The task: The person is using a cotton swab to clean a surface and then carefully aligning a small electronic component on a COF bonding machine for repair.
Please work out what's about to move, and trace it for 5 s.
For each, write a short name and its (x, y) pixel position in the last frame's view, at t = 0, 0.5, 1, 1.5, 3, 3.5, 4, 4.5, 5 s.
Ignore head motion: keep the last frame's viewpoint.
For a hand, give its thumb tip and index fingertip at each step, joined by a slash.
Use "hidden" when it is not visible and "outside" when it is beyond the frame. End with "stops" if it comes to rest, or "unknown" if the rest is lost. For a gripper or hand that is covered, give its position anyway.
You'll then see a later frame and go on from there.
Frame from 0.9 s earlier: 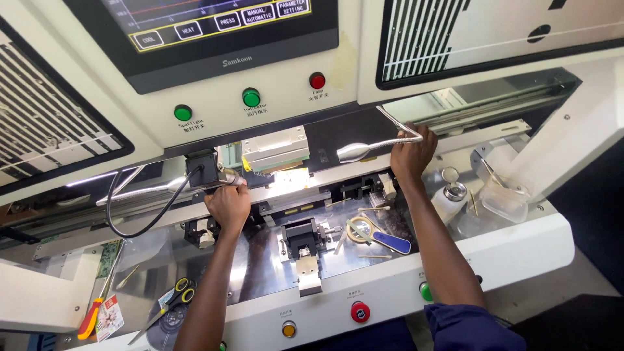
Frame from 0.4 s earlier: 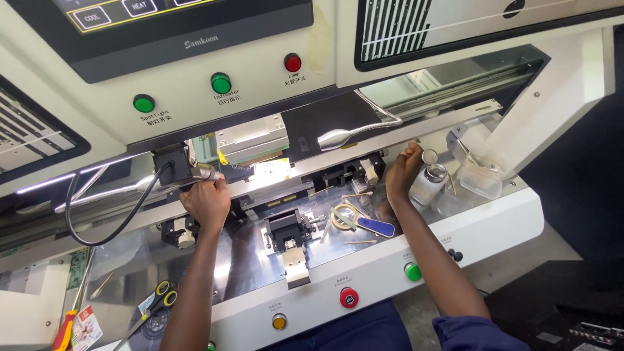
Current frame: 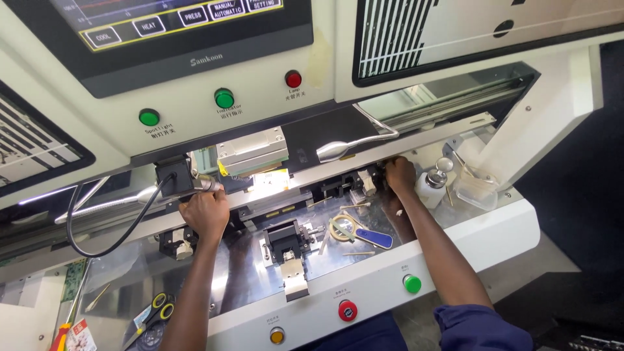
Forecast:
right hand: (391, 161)/(389, 171) (392, 165)/(391, 157) (387, 168)/(390, 158) (362, 134)/(372, 128) (357, 134)/(372, 132) stops

